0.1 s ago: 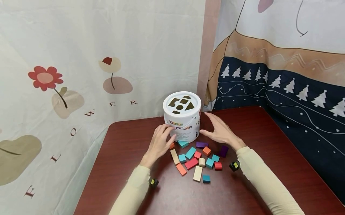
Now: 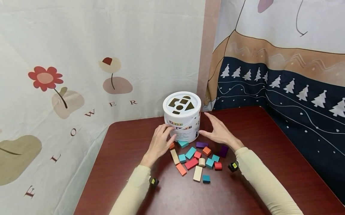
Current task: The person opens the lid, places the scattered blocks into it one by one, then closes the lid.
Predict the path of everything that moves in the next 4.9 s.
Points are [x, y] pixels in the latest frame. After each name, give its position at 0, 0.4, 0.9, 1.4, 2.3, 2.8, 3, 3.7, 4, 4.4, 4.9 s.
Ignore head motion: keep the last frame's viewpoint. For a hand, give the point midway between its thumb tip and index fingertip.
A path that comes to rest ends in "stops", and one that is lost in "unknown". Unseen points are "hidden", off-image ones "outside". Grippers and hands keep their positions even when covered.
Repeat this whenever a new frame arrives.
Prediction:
white toy bucket with handle: [183, 123] [183, 123] [182, 124] [183, 123] [183, 123] [183, 123] [183, 123] [181, 124] [178, 124] [173, 123] [159, 129]
white shape-sorter lid: [182, 104] [182, 104] [182, 104] [182, 104] [182, 104] [182, 104] [182, 104] [181, 105] [178, 104] [171, 103] [155, 108]
left hand: [171, 133] [169, 132] [166, 125] [167, 111] [174, 95] [175, 93] [175, 92] [170, 93] [167, 91] [159, 89] [140, 94]
right hand: [198, 122] [196, 123] [193, 124] [191, 123] [190, 122] [190, 121] [189, 120] [188, 120] [186, 119] [181, 119] [168, 124]

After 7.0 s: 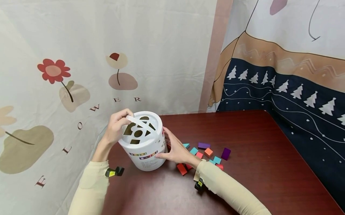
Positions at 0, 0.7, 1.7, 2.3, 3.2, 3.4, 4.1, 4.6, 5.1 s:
left hand: [125, 122] [122, 133] [120, 154] [124, 160] [125, 162] stops
right hand: [153, 141] [154, 141] [154, 142] [155, 141] [144, 141] [140, 147] [135, 148] [135, 147] [138, 138]

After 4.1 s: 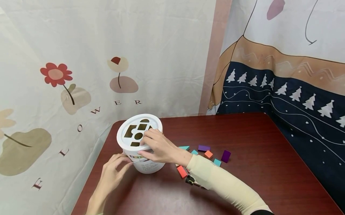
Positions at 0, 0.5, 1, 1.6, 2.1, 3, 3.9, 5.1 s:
white shape-sorter lid: [140, 131] [139, 131] [139, 125] [161, 112] [183, 117] [216, 121] [247, 134] [250, 133]
left hand: [126, 164] [126, 164] [126, 164] [109, 146] unknown
right hand: [135, 149] [135, 149] [138, 140] [159, 128] [180, 132] [213, 134] [239, 142] [241, 143]

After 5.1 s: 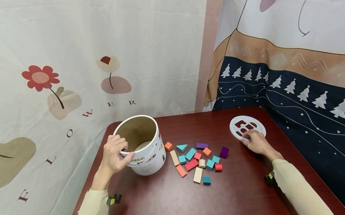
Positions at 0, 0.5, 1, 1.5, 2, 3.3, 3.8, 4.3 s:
purple wooden block: [224, 152] [224, 152] [224, 152] [224, 152] [225, 154] [222, 141] [208, 131] [189, 123]
right hand: [238, 139] [231, 135] [218, 148] [217, 154] [218, 156] [215, 144] [201, 134] [182, 126]

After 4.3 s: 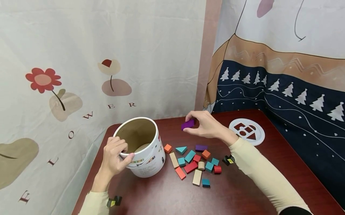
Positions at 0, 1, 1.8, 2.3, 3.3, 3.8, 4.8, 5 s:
purple wooden block: [188, 124] [145, 123] [140, 148] stops
right hand: [181, 127] [138, 126] [130, 130] [127, 130] [154, 129] [180, 136] [196, 154] [196, 156]

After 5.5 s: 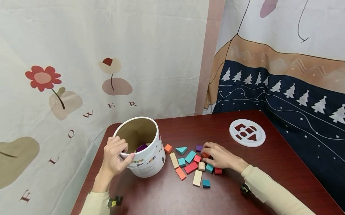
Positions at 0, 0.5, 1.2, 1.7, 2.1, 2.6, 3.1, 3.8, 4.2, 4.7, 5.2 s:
orange cube block: [206, 155] [208, 154] [208, 147] [199, 137] [189, 132] [176, 126] [161, 121] [140, 126] [137, 128] hidden hidden
right hand: [197, 158] [199, 158] [199, 150] [191, 140] [182, 135] [169, 127] [152, 123] [133, 128] [129, 131] [126, 133] [125, 133]

